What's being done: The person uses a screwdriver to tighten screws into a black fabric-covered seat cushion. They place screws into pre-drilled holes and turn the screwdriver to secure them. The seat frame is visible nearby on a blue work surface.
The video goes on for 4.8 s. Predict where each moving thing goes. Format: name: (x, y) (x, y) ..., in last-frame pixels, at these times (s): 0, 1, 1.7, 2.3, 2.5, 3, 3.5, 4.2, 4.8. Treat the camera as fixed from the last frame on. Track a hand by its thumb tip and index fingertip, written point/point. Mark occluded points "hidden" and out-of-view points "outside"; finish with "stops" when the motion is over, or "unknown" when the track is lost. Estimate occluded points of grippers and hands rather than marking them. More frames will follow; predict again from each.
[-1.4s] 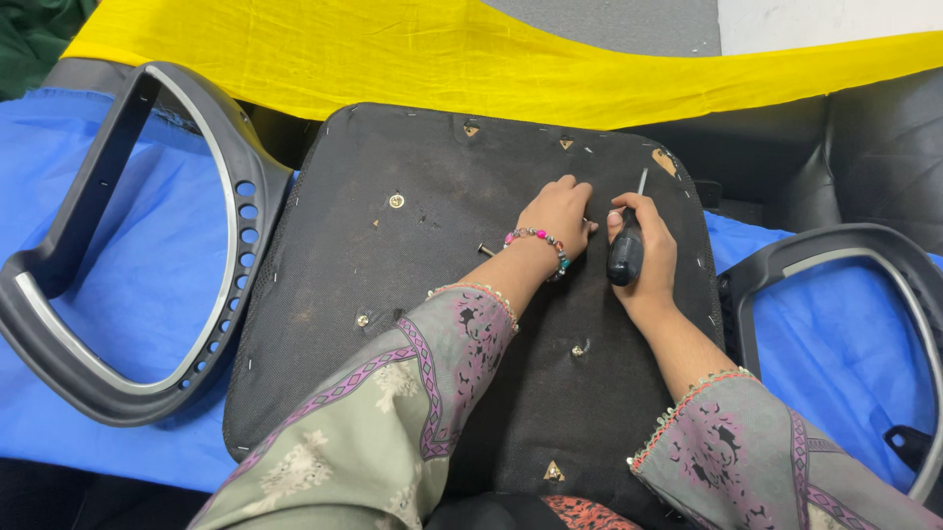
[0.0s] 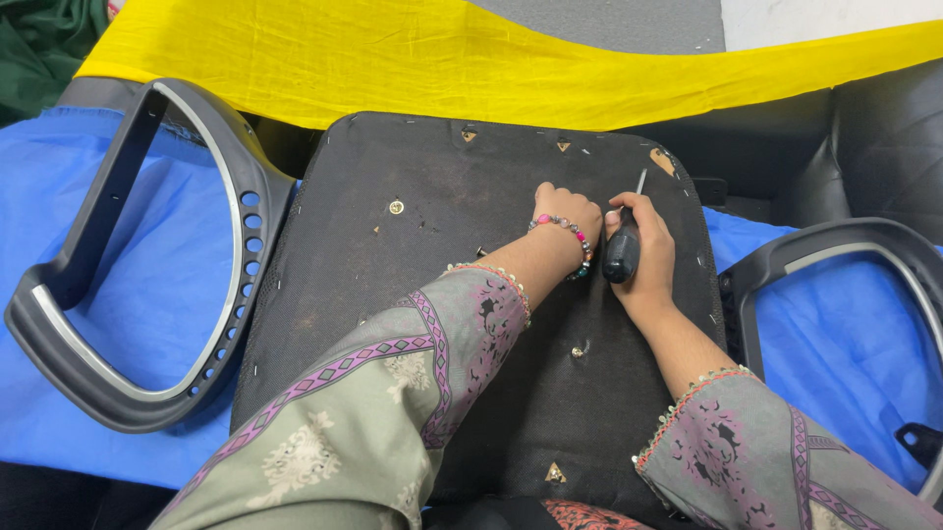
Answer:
black-handled screwdriver: (626, 237) (628, 239) (625, 237) (626, 240) (625, 240) (630, 230) (672, 229) (668, 179) (633, 152)
left hand: (586, 236)/(582, 225) (584, 229)/(586, 218) (597, 220)/(577, 233) (588, 230)/(578, 221) stops
right hand: (608, 211)/(616, 204) (610, 212)/(617, 205) (608, 212)/(615, 202) (609, 211)/(617, 204) (607, 212)/(616, 203) (612, 212)/(636, 194) (639, 204)/(654, 192) (606, 189)/(614, 192) (585, 181)/(602, 175)

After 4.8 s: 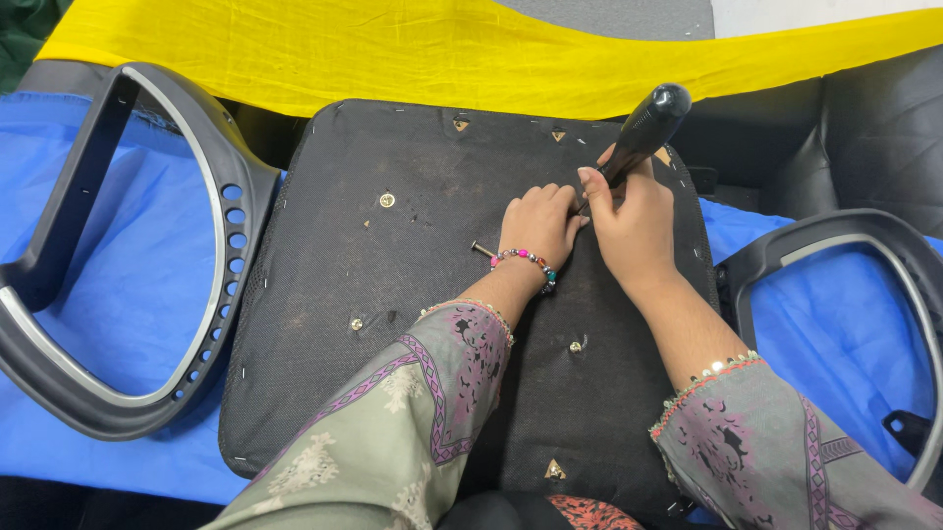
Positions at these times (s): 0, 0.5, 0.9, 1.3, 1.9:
black-handled screwdriver: (634, 144) (627, 132) (614, 123) (618, 130) (631, 127)
right hand: (585, 173)/(602, 167) (583, 158)/(587, 159) (591, 159)/(587, 149) (582, 160)/(596, 151) (588, 156)/(610, 148)

